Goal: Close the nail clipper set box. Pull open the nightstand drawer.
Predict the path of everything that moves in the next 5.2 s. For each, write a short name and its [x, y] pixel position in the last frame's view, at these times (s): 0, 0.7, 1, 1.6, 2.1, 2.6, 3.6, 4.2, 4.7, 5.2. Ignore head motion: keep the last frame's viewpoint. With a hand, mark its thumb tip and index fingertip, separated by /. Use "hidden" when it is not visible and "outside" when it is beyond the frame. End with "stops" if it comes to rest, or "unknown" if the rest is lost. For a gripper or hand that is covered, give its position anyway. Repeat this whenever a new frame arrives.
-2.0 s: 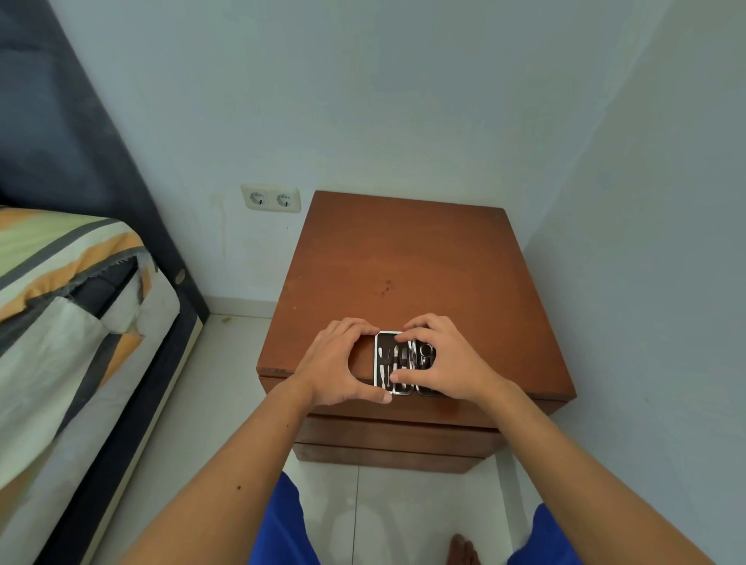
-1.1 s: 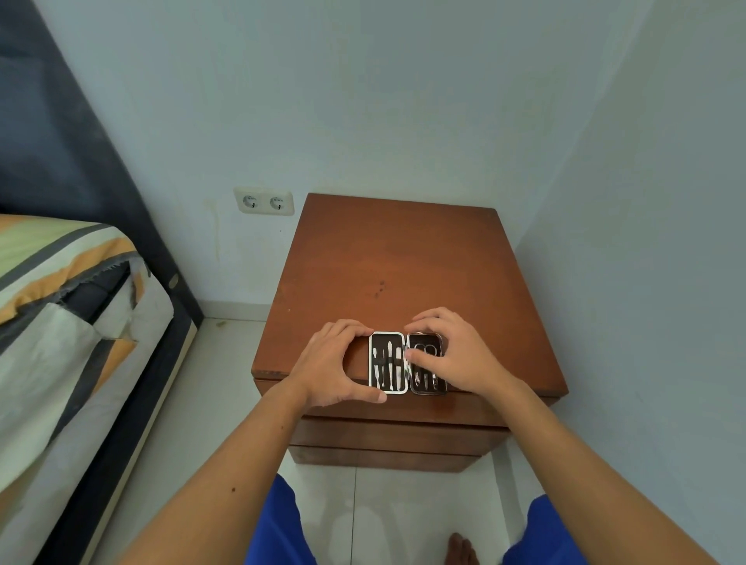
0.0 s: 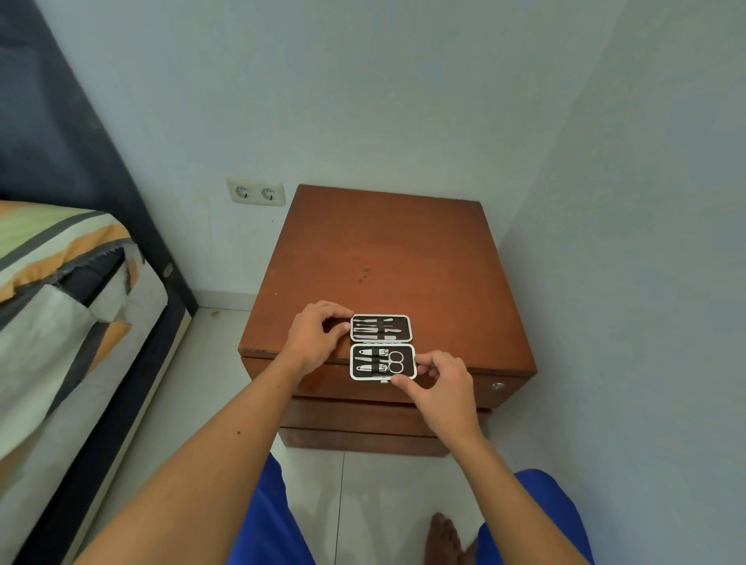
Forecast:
wooden nightstand drawer: [375, 388] [375, 388] [375, 388] [375, 388] [375, 388] [375, 388] [387, 396] [381, 461] [378, 498] [383, 496]
left hand: [346, 324]/[352, 314] [337, 324]/[352, 320] [334, 319]/[353, 311] [365, 348]/[358, 326] [365, 355]/[359, 330] [369, 339]/[362, 311] [276, 375]/[254, 368] [259, 451]/[226, 438] [245, 492]/[208, 464] [318, 366]/[300, 333]
right hand: [393, 379]/[410, 366] [403, 333]/[401, 329] [412, 320]/[412, 309] [398, 349]/[398, 326] [394, 357]/[396, 338] [396, 339]/[396, 318] [474, 391]/[520, 379] [490, 471]/[539, 450] [499, 512]/[565, 476] [413, 387]/[443, 339]

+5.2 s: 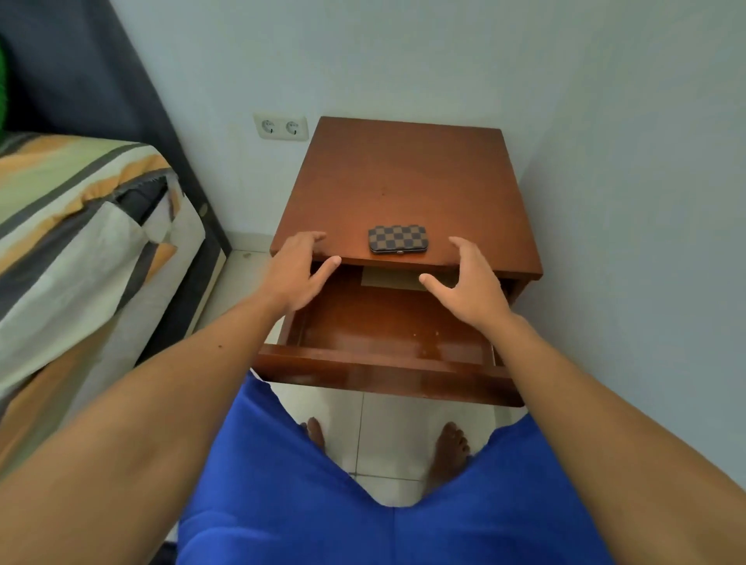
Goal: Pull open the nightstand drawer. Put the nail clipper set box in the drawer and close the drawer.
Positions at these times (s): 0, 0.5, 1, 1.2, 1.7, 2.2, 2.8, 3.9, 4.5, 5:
checkered nail clipper set box: [397, 239] [396, 238] [392, 280] [389, 320] [387, 327] [382, 315] [382, 315] hidden hidden hidden
wooden nightstand drawer: [394, 374] [394, 374] [394, 374] [394, 374] [394, 374] [390, 364] [396, 313] [400, 291] stops
left hand: [338, 257]/[323, 232] [362, 224]/[349, 200] [360, 225]/[348, 202] [360, 225]/[349, 201] [360, 226]/[348, 201] [360, 226]/[347, 203] [360, 227]/[347, 204] [360, 227]/[348, 204] [359, 230]/[348, 205] [353, 280]/[342, 250]
right hand: [422, 275]/[452, 236] [402, 256]/[405, 222] [397, 303]/[400, 269] [392, 341]/[395, 308] [389, 348]/[394, 312] [383, 369]/[394, 297] [384, 304]/[427, 237] [411, 231]/[435, 210] [419, 232]/[434, 215] [415, 261]/[426, 239]

